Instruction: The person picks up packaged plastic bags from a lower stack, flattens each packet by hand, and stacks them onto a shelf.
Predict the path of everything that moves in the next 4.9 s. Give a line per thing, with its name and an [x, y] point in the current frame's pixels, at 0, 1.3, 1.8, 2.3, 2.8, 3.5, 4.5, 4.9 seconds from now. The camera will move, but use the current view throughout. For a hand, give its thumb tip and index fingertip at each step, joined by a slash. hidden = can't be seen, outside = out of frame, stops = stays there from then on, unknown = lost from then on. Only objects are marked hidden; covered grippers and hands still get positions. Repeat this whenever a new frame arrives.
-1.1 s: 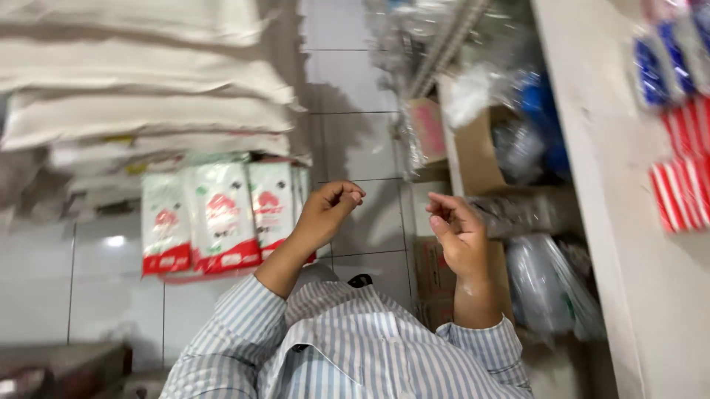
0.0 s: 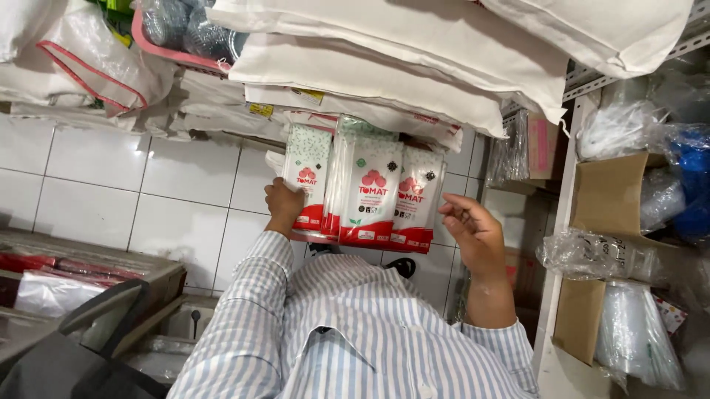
white and red TOMAT plastic bag packet: [306, 180] [589, 242] outside outside outside outside outside outside
left hand: [302, 191]/[280, 180] [500, 199]/[529, 196] outside outside outside outside outside outside
right hand: [447, 217]/[447, 195] [574, 258]/[620, 230] outside outside outside outside outside outside

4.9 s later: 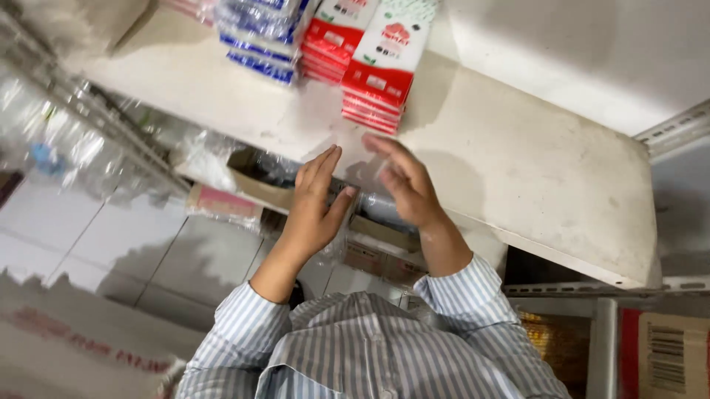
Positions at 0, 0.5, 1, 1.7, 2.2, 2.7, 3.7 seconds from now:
white and red TOMAT plastic bag packet: outside outside outside outside outside outside [313, 323]
left hand: [351, 192]/[338, 150] [287, 357]/[253, 334] outside outside outside outside [292, 371]/[325, 284]
right hand: [382, 170]/[371, 137] [330, 304]/[307, 280] outside outside outside outside outside/[270, 331]

